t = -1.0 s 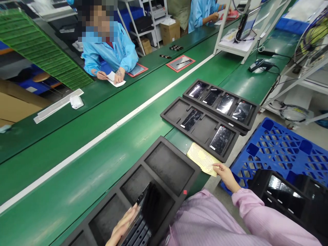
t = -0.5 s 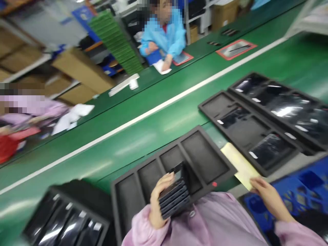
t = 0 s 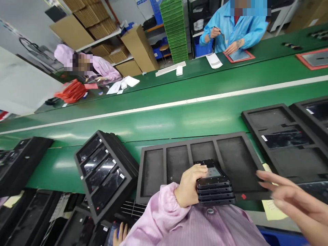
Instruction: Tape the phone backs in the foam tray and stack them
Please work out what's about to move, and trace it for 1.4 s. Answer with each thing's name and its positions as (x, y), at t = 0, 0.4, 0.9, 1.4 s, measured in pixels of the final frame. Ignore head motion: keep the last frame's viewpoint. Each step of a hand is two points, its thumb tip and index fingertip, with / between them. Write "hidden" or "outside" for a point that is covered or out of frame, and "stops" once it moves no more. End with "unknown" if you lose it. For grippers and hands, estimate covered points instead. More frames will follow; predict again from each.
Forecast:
right hand: (272, 196)/(275, 207) (220, 186)/(222, 195) (221, 187)/(224, 195) (221, 192)/(210, 170)

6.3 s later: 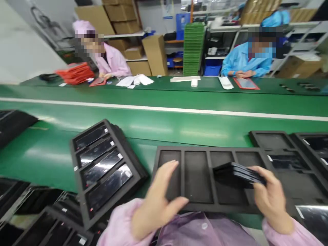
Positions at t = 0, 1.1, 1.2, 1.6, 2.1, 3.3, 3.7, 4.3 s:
stack of black phones: hidden (259, 199) (260, 199) (258, 196) (258, 196) (235, 178) stops
left hand: (173, 195)/(167, 164) (247, 201)/(246, 190) (247, 201)/(246, 190) (238, 198)/(240, 187) (238, 198)/(240, 184) (231, 165)/(224, 175) (231, 165)/(223, 175) (231, 158)/(222, 172)

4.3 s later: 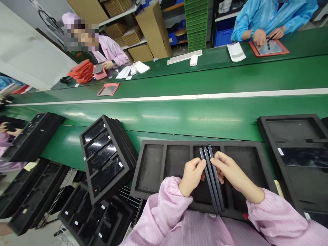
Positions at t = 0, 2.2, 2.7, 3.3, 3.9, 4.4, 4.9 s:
stack of black phones: (212, 178) hidden hidden (170, 226) outside (153, 234) (158, 227)
left hand: (208, 159)/(200, 171) (103, 210)/(101, 208) (105, 216)/(103, 215) (122, 231)/(143, 188) outside outside/(161, 215) (149, 200)/(164, 190)

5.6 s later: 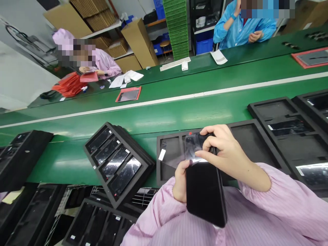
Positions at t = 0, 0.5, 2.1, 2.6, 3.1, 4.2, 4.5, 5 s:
stack of black phones: (204, 179) hidden (219, 174) (218, 174) (218, 181) (187, 161) (189, 166) (219, 179)
black phone with film: hidden hidden hidden hidden hidden (208, 168) (231, 148) (233, 152)
right hand: (198, 148)/(209, 156) (215, 144)/(215, 146) unknown

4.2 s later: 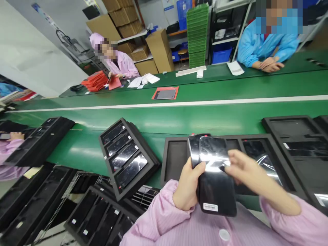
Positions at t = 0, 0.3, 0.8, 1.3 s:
stack of black phones: (197, 164) (197, 170) (229, 187) (216, 183)
black phone with film: (216, 176) (243, 160) (245, 164) (249, 170)
left hand: (210, 161)/(206, 157) (200, 170)/(197, 164) (223, 204)/(230, 183) (211, 182)/(214, 176)
right hand: (227, 160)/(228, 157) (243, 152)/(243, 155) (239, 145)/(232, 149) (246, 230)/(218, 215)

